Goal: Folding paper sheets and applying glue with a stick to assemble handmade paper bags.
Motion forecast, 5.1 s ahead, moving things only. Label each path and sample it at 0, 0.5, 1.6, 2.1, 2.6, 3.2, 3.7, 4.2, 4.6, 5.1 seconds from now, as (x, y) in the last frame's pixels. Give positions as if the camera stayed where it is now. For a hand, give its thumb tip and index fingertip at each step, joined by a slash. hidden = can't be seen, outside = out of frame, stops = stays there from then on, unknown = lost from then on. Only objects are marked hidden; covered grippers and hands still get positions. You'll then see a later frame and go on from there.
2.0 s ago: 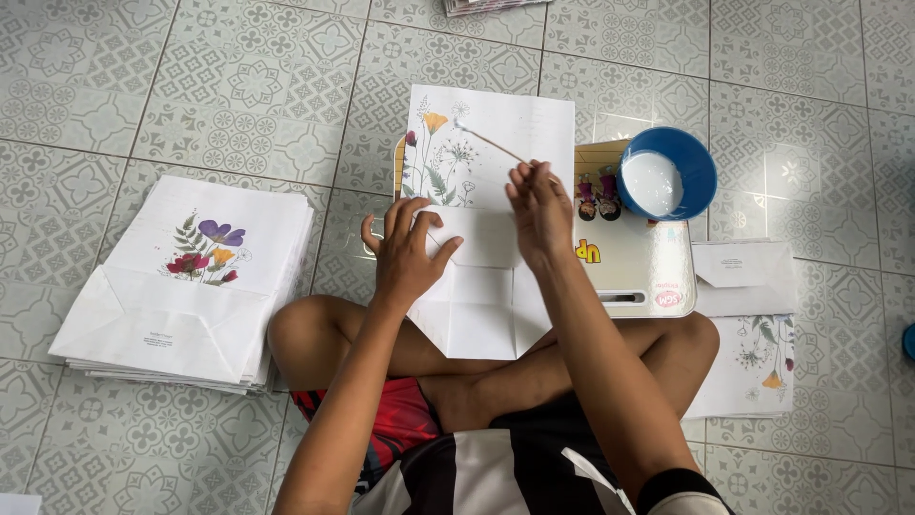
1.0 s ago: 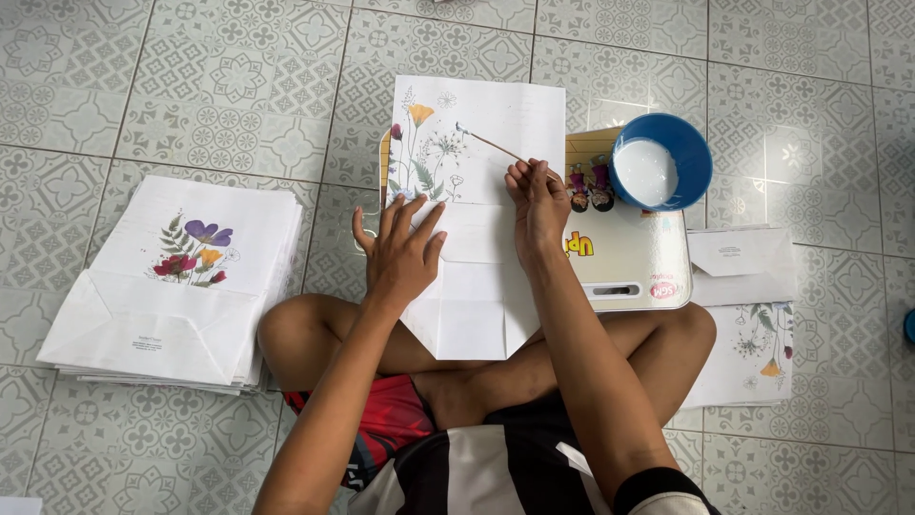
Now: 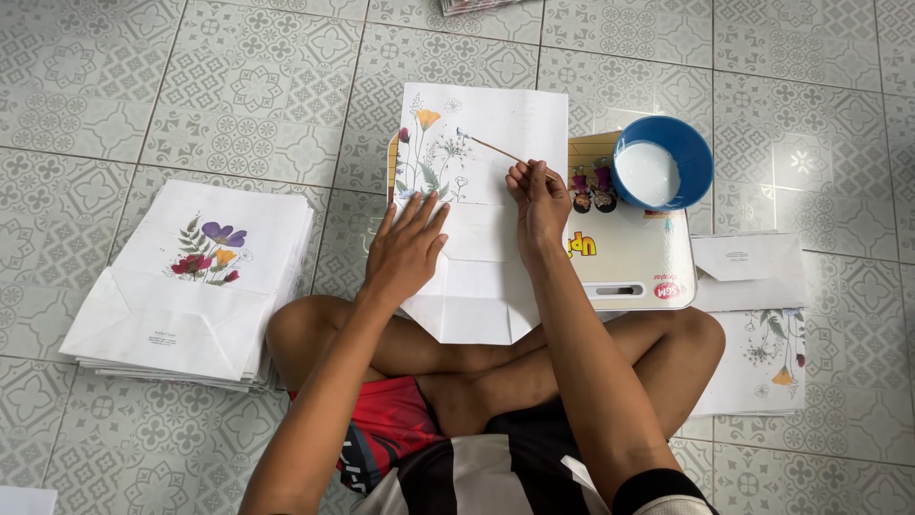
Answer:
white floral paper bag: (480, 207) (478, 214) (480, 151) (482, 160) (478, 158) (480, 161) stops
thin wooden glue stick: (499, 150) (485, 164) (515, 201) (509, 207) (474, 208) (460, 213) (457, 213) (469, 226) (480, 242) (469, 226)
left hand: (444, 236)/(447, 207) (456, 245)/(446, 210) (467, 178)/(451, 149) (427, 211)/(429, 188) (397, 218)/(422, 200) stops
right hand: (544, 162)/(530, 162) (528, 172)/(514, 174) (567, 214)/(551, 213) (562, 220)/(548, 217) (518, 188)/(508, 195) (496, 198)/(487, 204) (492, 202)/(483, 206) (506, 200)/(494, 211) (513, 205)/(504, 220) (506, 204)/(493, 215)

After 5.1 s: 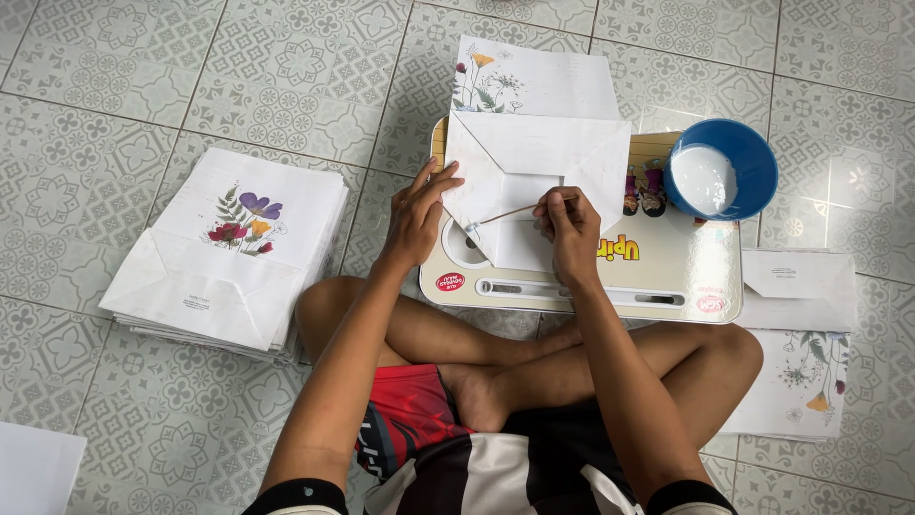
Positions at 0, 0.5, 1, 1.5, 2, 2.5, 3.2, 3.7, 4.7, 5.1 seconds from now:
thin wooden glue stick: (515, 212) (504, 203) (518, 227) (556, 229) (620, 259) (639, 245) (651, 249) (633, 257) (621, 267) (654, 241)
right hand: (557, 192)/(541, 203) (542, 196)/(529, 203) (560, 199)/(545, 213) (619, 227)/(601, 232) (687, 265)/(667, 269) (691, 251)/(671, 254) (693, 262)/(675, 264) (674, 264)/(655, 267) (672, 269)/(653, 274) (706, 249)/(686, 251)

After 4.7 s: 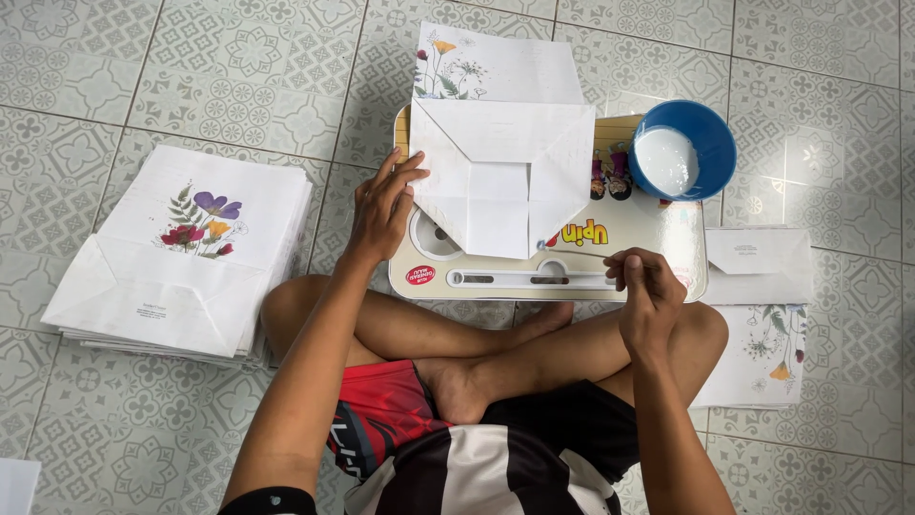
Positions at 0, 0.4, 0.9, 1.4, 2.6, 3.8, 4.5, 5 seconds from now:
thin wooden glue stick: (586, 253) (617, 226) (566, 256) (508, 258) (508, 260) (496, 272) (503, 288) (540, 284)
right hand: (634, 253)/(616, 258) (666, 232)/(647, 235) (619, 264)/(600, 264) (550, 257)/(537, 260) (542, 252)/(529, 258) (526, 278)/(515, 279) (519, 307)/(515, 303) (561, 302)/(554, 300)

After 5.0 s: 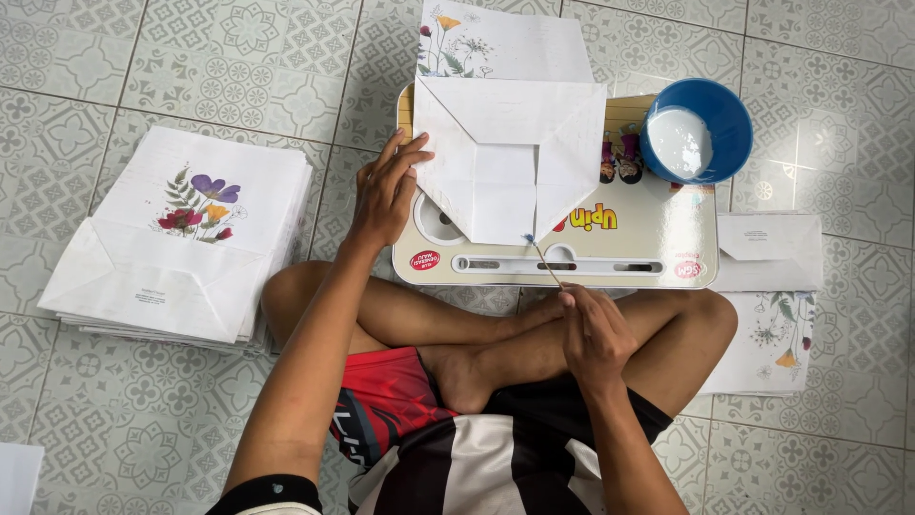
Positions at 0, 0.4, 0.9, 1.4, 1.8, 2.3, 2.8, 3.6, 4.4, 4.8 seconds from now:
white floral paper bag: (508, 114) (506, 114) (508, 112) (512, 110) (514, 109) (510, 108) (515, 86) (502, 98) (508, 96) (520, 111)
thin wooden glue stick: (549, 270) (488, 271) (546, 272) (703, 192) (713, 167) (705, 186) stops
left hand: (410, 172)/(436, 160) (409, 172)/(434, 161) (409, 172)/(434, 158) (412, 198)/(436, 156) (438, 203)/(442, 160) (444, 199)/(452, 155) (446, 181)/(450, 171) (445, 171)/(455, 124) (484, 137)/(489, 110) (497, 132)/(506, 123)
right hand: (570, 289)/(563, 287) (496, 292)/(495, 287) (564, 293)/(558, 291) (734, 223)/(716, 216) (723, 174)/(721, 168) (692, 193)/(744, 174) (532, 274)/(530, 266) (510, 176)/(508, 135) (473, 208)/(490, 162) (462, 202)/(474, 162)

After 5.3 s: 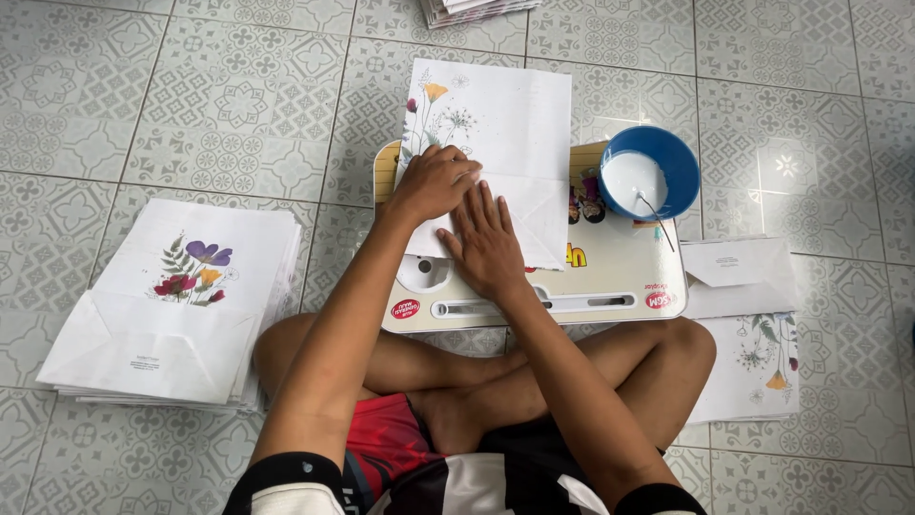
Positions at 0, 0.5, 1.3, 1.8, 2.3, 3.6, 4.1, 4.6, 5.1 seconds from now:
white floral paper bag: (486, 162) (483, 160) (480, 166) (490, 181) (491, 174) (472, 280) (446, 281) (270, 283) (177, 312)
left hand: (474, 175)/(477, 170) (503, 234)/(498, 188) (456, 295)/(444, 242) (451, 321)/(428, 271) (435, 286)/(436, 262) (458, 415)/(461, 400) (422, 404)/(428, 411) (227, 411)/(239, 393) (159, 410)/(176, 402)
right hand: (439, 229)/(454, 193) (454, 249)/(456, 196) (517, 282)/(503, 244) (540, 321)/(528, 283) (532, 291)/(524, 267) (493, 186)/(494, 161) (457, 196)/(456, 158) (284, 184)/(280, 152) (192, 231)/(172, 192)

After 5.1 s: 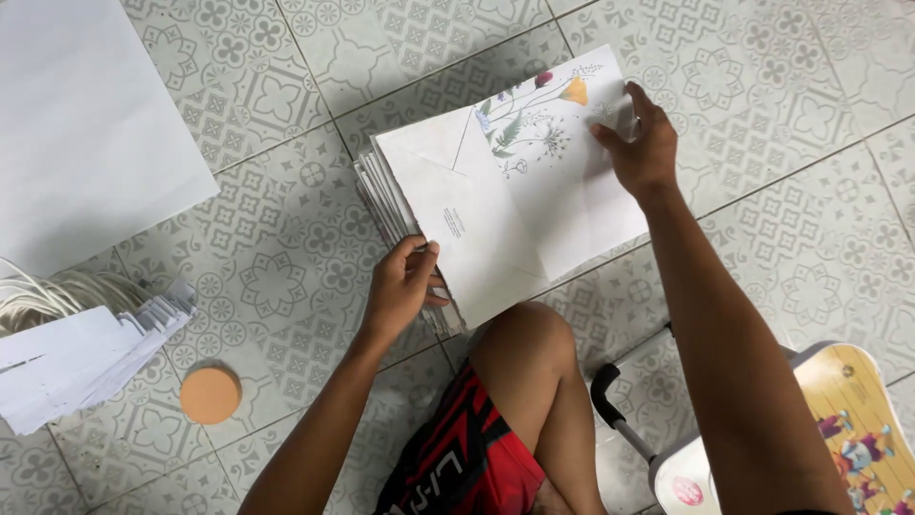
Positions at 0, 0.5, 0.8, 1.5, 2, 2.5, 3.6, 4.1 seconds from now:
white floral paper bag: (518, 183) (513, 189) (529, 185) (549, 170) (553, 180) (584, 251) stops
left hand: (438, 252)/(437, 244) (489, 169)/(495, 137) (486, 155)/(499, 127) (486, 156)/(495, 112) (489, 165)/(502, 122) (610, 223)/(637, 207) outside outside
right hand: (597, 134)/(634, 88) (448, 226)/(485, 178) (445, 230)/(485, 187) (441, 237)/(485, 194) (448, 282)/(471, 241) (608, 433)/(618, 393) outside outside

